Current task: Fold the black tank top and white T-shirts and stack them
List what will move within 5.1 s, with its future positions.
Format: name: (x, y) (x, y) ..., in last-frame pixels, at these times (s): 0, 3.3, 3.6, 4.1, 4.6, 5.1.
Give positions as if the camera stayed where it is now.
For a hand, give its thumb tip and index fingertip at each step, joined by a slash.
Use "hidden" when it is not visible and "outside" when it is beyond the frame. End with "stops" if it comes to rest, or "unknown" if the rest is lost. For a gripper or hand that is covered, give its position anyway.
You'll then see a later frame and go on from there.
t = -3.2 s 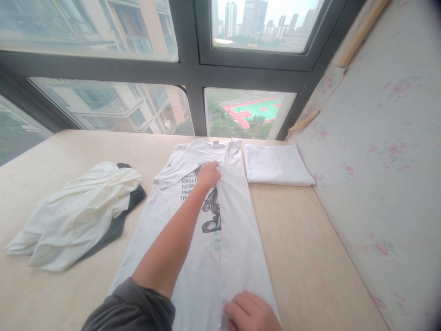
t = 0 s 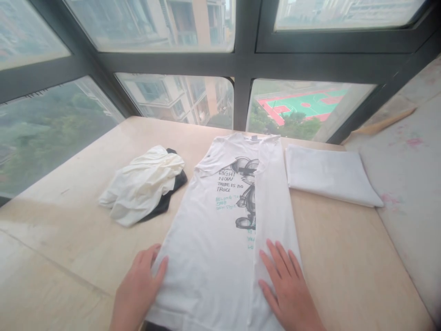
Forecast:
white T-shirt with printed graphic: (231, 216) (252, 226) (252, 221) (254, 224) stops
left hand: (162, 255)/(160, 248) outside outside outside outside outside/(260, 299)
right hand: (265, 278)/(260, 254) (262, 215)/(258, 202) (267, 298)/(262, 273) outside outside outside/(274, 300)

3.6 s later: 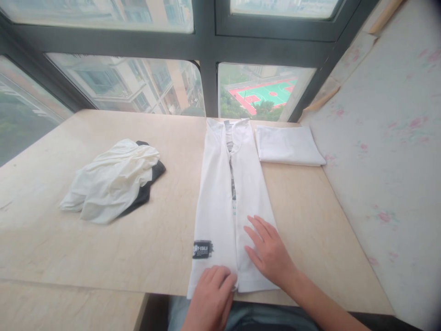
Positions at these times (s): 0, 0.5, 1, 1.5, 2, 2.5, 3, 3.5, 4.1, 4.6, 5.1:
white T-shirt with printed graphic: (233, 195) (234, 196) (235, 198) (232, 198) (233, 198) (234, 206) (228, 200) (227, 194) (227, 194) (227, 201) (227, 201)
left hand: (227, 288)/(237, 285) (227, 287)/(234, 282) (235, 294)/(240, 291) (244, 278)/(244, 249) (245, 291)/(245, 257) (217, 175)/(217, 164) (216, 163)/(213, 153) (208, 137)/(207, 131) (207, 138)/(205, 132) (221, 232)/(218, 212) (221, 299)/(220, 269)
right hand: (249, 247)/(244, 230) (254, 285)/(244, 281) (258, 293)/(249, 288) (263, 273)/(255, 248) (262, 285)/(257, 258) (245, 180)/(241, 171) (224, 161)/(226, 150) (225, 133)/(224, 129) (222, 133)/(224, 125) (243, 214)/(238, 199) (267, 276)/(259, 253)

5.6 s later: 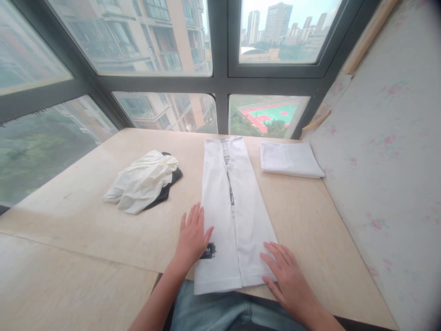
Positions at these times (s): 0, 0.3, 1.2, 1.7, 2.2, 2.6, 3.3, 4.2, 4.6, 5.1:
white T-shirt with printed graphic: (232, 207) (232, 207) (234, 218) (234, 217) (235, 218) (235, 218) (237, 214) (236, 212) (235, 210) (236, 220)
left hand: (210, 228)/(203, 211) (214, 225)/(209, 209) (189, 304)/(208, 290) (237, 307)/(239, 284) (200, 314)/(220, 293) (190, 309)/(204, 303) (205, 207)/(203, 213) (217, 210)/(217, 198) (235, 215)/(235, 198) (233, 228)/(230, 209)
right hand: (266, 276)/(260, 258) (267, 279)/(260, 257) (292, 311)/(272, 296) (280, 294)/(267, 284) (285, 297)/(272, 288) (288, 300)/(274, 291) (270, 203)/(270, 203) (258, 203)/(252, 194) unknown

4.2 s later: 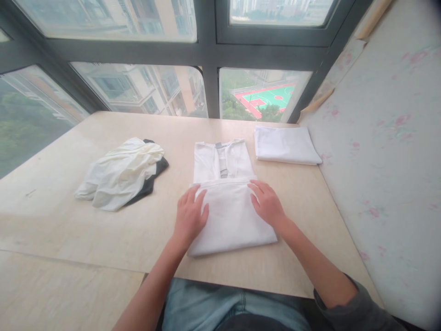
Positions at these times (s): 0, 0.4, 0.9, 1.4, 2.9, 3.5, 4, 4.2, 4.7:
white T-shirt with printed graphic: (229, 202) (228, 200) (229, 211) (226, 214) (223, 197) (224, 200) stops
left hand: (207, 204)/(207, 190) (227, 207)/(227, 190) (225, 221)/(222, 201) (195, 288)/(205, 273) (195, 181)/(191, 169) (190, 206)/(183, 199) (194, 218)/(182, 202) (192, 216)/(187, 200) (228, 211)/(221, 193)

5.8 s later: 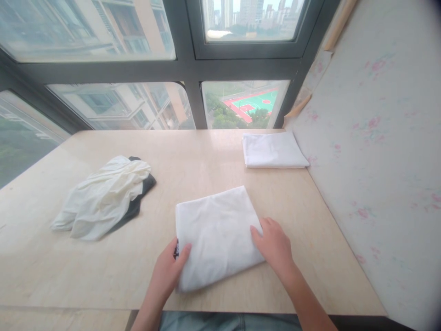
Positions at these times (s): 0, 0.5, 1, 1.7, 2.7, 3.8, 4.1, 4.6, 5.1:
white T-shirt with printed graphic: (218, 237) (219, 239) (268, 145) (273, 146) stops
cream-white T-shirt: (102, 197) (102, 197) (102, 197) (102, 197) (102, 197) (118, 192) (107, 192) (159, 196) (195, 199)
left hand: (191, 244)/(188, 243) (189, 243)/(182, 232) (242, 147)/(238, 135) (253, 153)/(249, 144) (233, 189)/(231, 178) (96, 207)/(95, 201) (71, 185)/(73, 190) unknown
right hand: (255, 227)/(258, 232) (256, 224)/(251, 210) (307, 139)/(304, 128) (302, 150)/(297, 147) (273, 169)/(268, 164) (269, 193)/(262, 192) stops

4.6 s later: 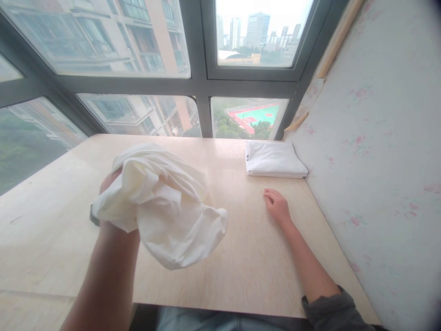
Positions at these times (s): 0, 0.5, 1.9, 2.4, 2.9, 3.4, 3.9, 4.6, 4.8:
cream-white T-shirt: (168, 196) (200, 201) (194, 205) (204, 205) (202, 208) (212, 215) (218, 218) (218, 217) (217, 215)
right hand: (268, 198)/(262, 198) (269, 198)/(263, 197) (206, 204)/(205, 208) (232, 182)/(228, 182) (215, 210)/(209, 203) (251, 210)/(248, 212) (263, 203)/(259, 200) (249, 219)/(255, 219) (252, 219)/(258, 216)

